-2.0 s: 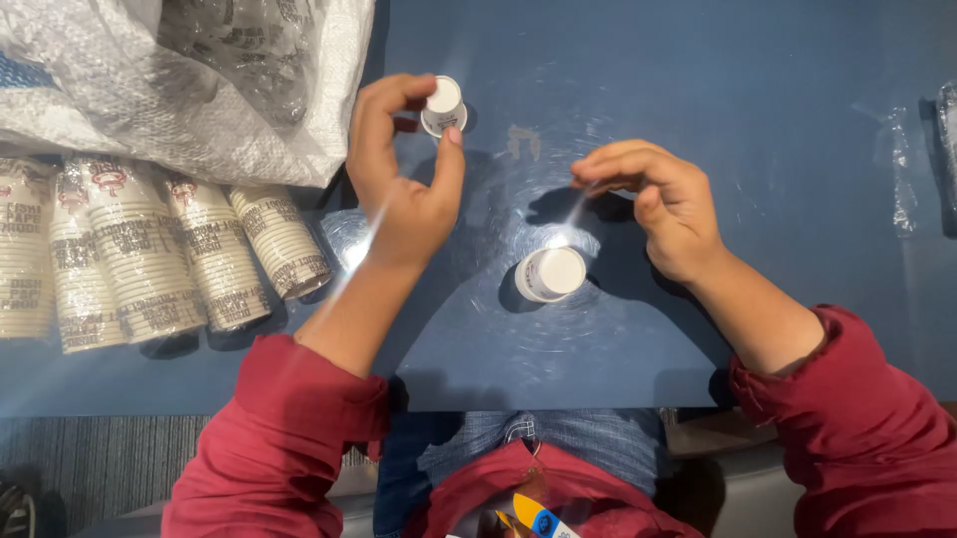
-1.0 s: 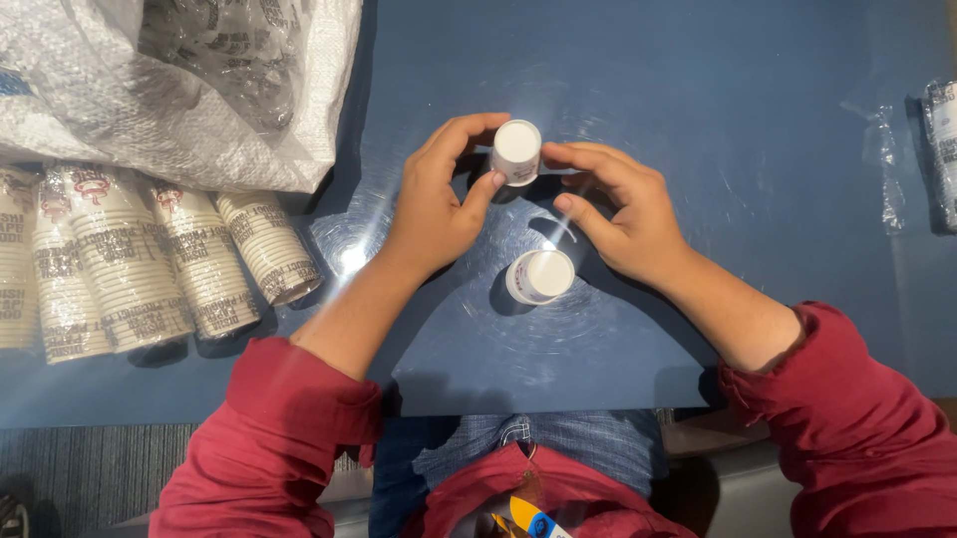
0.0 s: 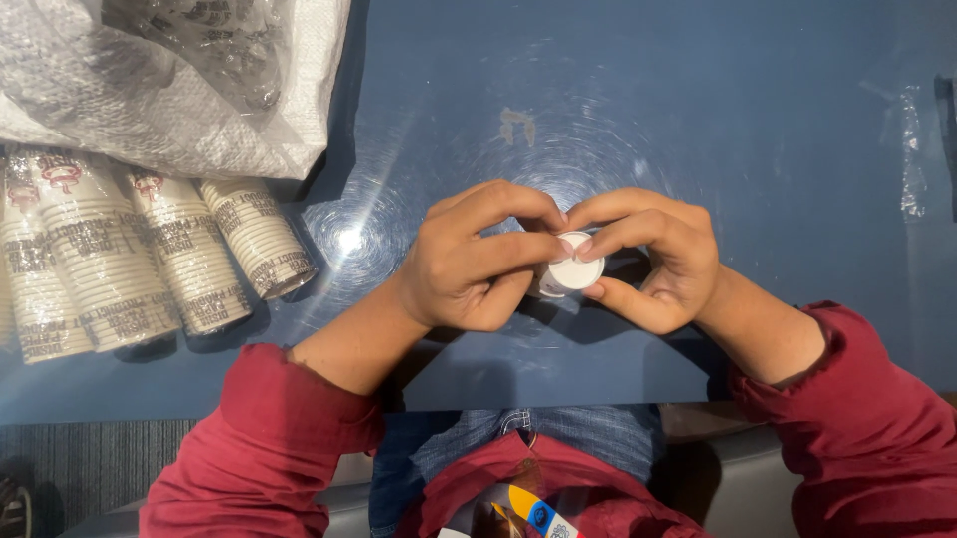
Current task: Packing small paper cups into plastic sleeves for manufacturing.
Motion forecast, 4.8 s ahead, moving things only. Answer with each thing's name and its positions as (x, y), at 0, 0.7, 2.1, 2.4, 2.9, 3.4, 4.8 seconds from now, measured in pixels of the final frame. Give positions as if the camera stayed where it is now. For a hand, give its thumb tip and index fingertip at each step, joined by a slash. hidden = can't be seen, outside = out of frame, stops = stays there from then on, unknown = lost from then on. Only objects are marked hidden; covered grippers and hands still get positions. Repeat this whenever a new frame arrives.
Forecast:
small white paper cup: (573, 263) (561, 266) (443, 345) stops
left hand: (530, 251)/(563, 244) (535, 276)/(539, 262) (535, 242)/(523, 126) (893, 354)/(950, 254) outside outside outside
right hand: (586, 280)/(591, 246) (576, 277)/(582, 253) (635, 307)/(683, 163) outside outside outside outside

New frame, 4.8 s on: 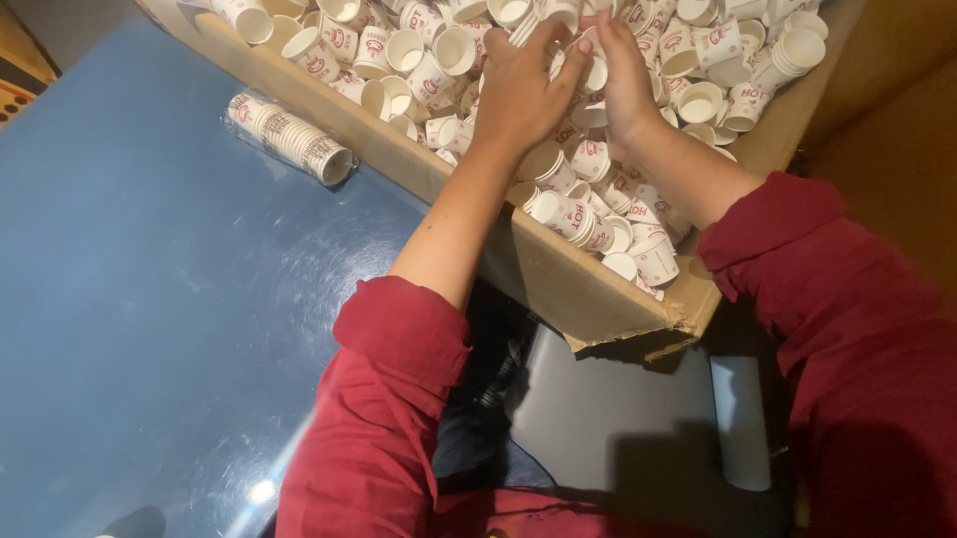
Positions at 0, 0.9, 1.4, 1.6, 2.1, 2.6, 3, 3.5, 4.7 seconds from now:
handful of paper cups: (576, 72) (200, 319) outside outside outside outside outside stops
small white paper cup: hidden hidden hidden hidden (35, 501) (99, 489) (99, 489) (67, 500) outside
left hand: (586, 52)/(561, 29) (55, 179)/(134, 189) outside outside outside outside outside outside (330, 128)/(262, 53)

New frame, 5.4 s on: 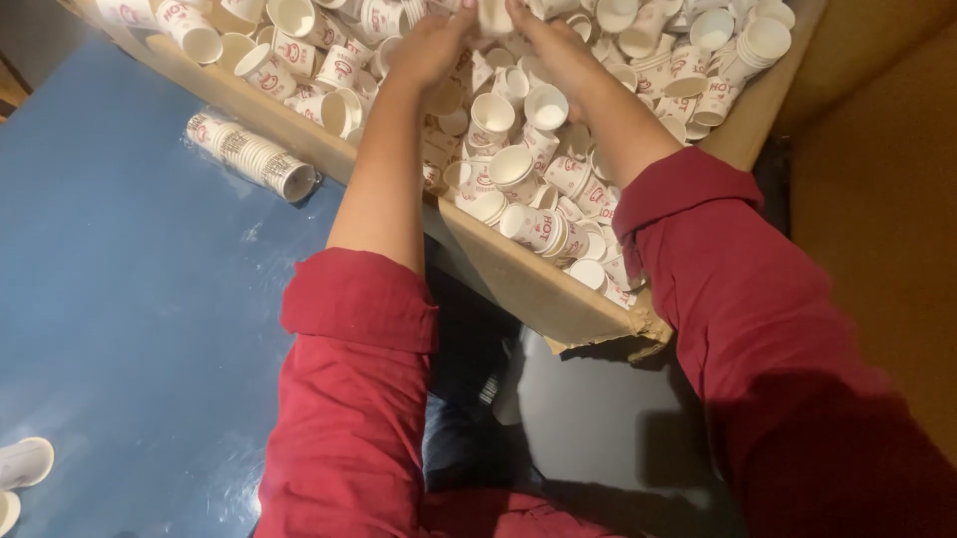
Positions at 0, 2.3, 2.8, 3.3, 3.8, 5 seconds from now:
handful of paper cups: (495, 30) outside outside (60, 312) (94, 328) (96, 364)
right hand: (512, 10)/(530, 28) outside outside (57, 297)/(23, 275) (104, 330)/(69, 286) (69, 324)/(23, 265)

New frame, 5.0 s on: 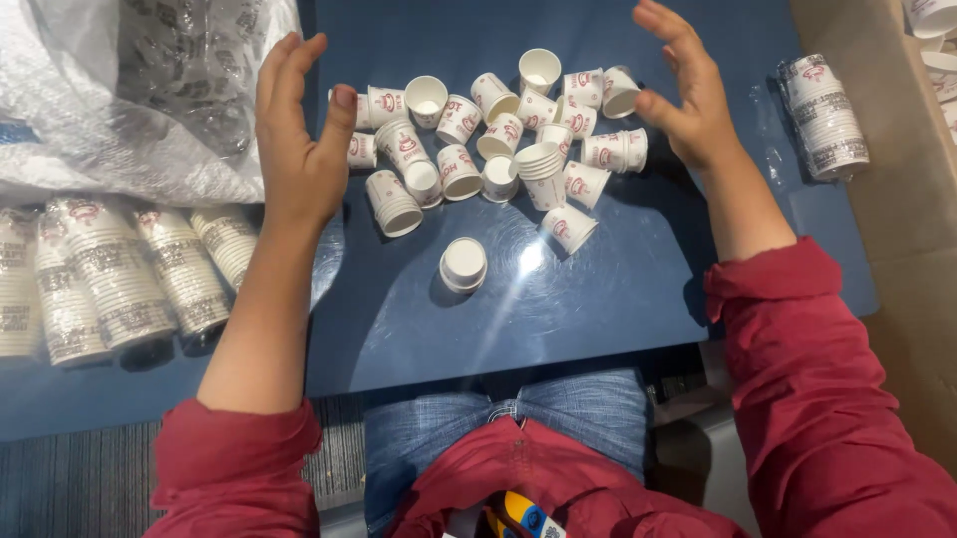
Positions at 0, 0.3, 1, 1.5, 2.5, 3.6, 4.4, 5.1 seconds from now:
short stack of paper cups: (462, 266) (462, 266) (464, 292) (452, 305) stops
small white paper cup: (464, 260) (464, 260) (472, 278) (469, 280) (469, 280) hidden hidden hidden
small white paper cup: (619, 91) (619, 91) (619, 91) (663, 83) (554, 235) (463, 271) (466, 260) (465, 286)
left hand: (349, 90)/(326, 47) (351, 149)/(316, 112) (470, 311)/(458, 263) (432, 291)/(421, 253) (445, 294)/(423, 242) (463, 291)/(453, 248) (462, 276)/(449, 234) (461, 299)/(453, 270)
right hand: (630, 107)/(630, 31) (541, 274)/(549, 191) (479, 310)/(482, 259) (676, 82)/(703, 45) (580, 247)/(599, 198) (509, 283)/(523, 236) (498, 276)/(509, 207) (493, 295)/(504, 268)

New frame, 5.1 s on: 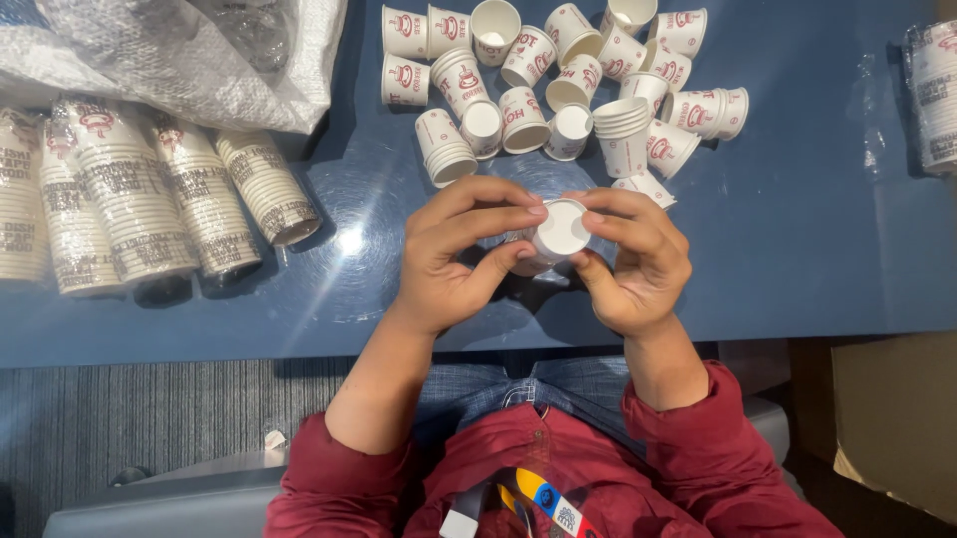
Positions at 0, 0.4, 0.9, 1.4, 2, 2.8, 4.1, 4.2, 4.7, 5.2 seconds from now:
small white paper cup: (559, 232) (559, 237) (551, 237) (545, 239) (540, 247) (535, 217) (535, 217) (535, 217) (535, 217) hidden
small white paper cup: (646, 188) (646, 188) (646, 188) (646, 188) (646, 188) (647, 188) (756, 190) (761, 185) (755, 191) (611, 200)
small white paper cup: hidden hidden hidden hidden hidden hidden (654, 213) (657, 212) (661, 180) (661, 180)
left hand: (537, 249)/(538, 214) (531, 252)/(541, 224) (529, 251)/(533, 227) (528, 255)/(527, 230) (518, 259)/(521, 237) (579, 295)/(567, 284) (640, 242)/(654, 197) (640, 245)/(647, 203) (664, 257)/(665, 230) (565, 261)/(581, 223)
right hand: (566, 250)/(589, 221) (562, 254)/(585, 228) (558, 256)/(575, 225) (556, 254)/(570, 227) (547, 265)/(563, 235) (642, 214)/(674, 182) (784, 207)/(794, 180) (780, 205)/(790, 183) (763, 212)/(787, 190) (616, 248)/(648, 193)

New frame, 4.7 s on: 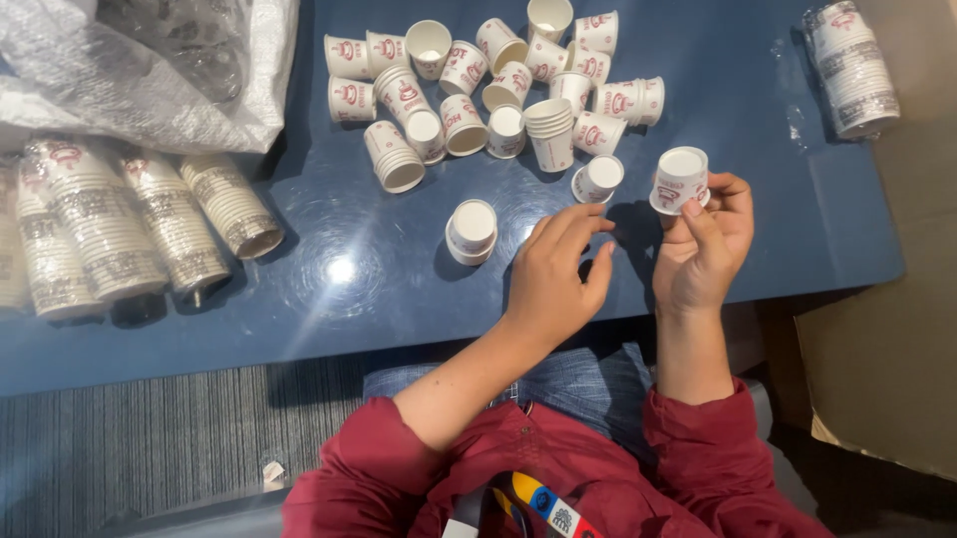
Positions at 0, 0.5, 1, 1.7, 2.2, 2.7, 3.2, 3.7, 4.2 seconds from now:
small white paper cup: (680, 181) (532, 201) (489, 202) (476, 204) (480, 220) (484, 221) (479, 227) (476, 230) (475, 234)
left hand: (605, 252)/(601, 225) (498, 263)/(503, 225) (460, 250)/(458, 204) (469, 262)/(443, 194) (459, 242)/(448, 195) (468, 247)/(463, 209) (463, 246)/(458, 219) (459, 247)/(457, 223) (461, 253)/(458, 232)
right hand: (692, 200)/(712, 177) (549, 246)/(574, 193) (523, 217)/(530, 193) (503, 229)/(509, 214) (487, 254)/(511, 193) (489, 259)/(511, 203) (492, 245)/(496, 211) (491, 245)/(489, 208) (492, 248)/(488, 225)

